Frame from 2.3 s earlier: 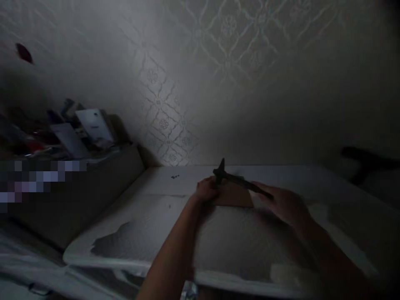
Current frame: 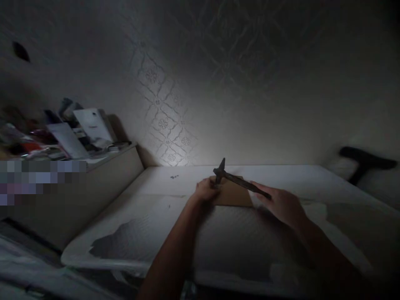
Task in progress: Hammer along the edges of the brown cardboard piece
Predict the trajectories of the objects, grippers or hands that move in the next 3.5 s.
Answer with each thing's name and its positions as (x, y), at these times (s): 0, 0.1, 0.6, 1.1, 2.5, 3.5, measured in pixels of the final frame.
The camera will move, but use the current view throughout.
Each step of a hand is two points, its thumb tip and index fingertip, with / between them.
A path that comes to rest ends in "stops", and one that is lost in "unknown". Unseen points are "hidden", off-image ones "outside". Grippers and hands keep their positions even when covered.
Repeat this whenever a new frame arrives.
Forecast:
dark long-handled hammer: (248, 185) (249, 185) (250, 185) (250, 185) (280, 193) (280, 193)
left hand: (218, 192)/(219, 184) (219, 192)/(218, 184) (218, 192)/(217, 186) (218, 191)/(218, 186) (221, 190)/(218, 184) (178, 173)/(177, 173)
right hand: (258, 194)/(251, 182) (258, 193)/(252, 182) (262, 193)/(256, 183) (262, 194)/(256, 183) (249, 195)/(246, 184) (241, 198)/(237, 190)

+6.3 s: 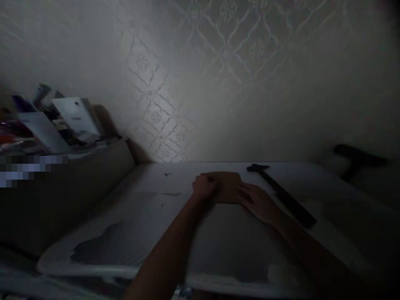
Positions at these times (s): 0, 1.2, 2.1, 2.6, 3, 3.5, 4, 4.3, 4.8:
dark long-handled hammer: (279, 191) (268, 172) (252, 180) stops
left hand: (217, 181)/(216, 182) (220, 196)/(208, 177) unknown
right hand: (238, 196)/(235, 187) (274, 180)/(273, 168) (260, 188)/(253, 178) stops

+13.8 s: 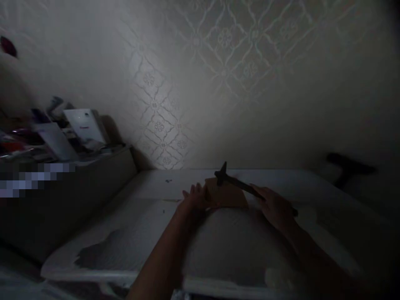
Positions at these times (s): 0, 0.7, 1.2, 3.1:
dark long-handled hammer: (249, 189) (250, 189) (252, 190) (275, 196)

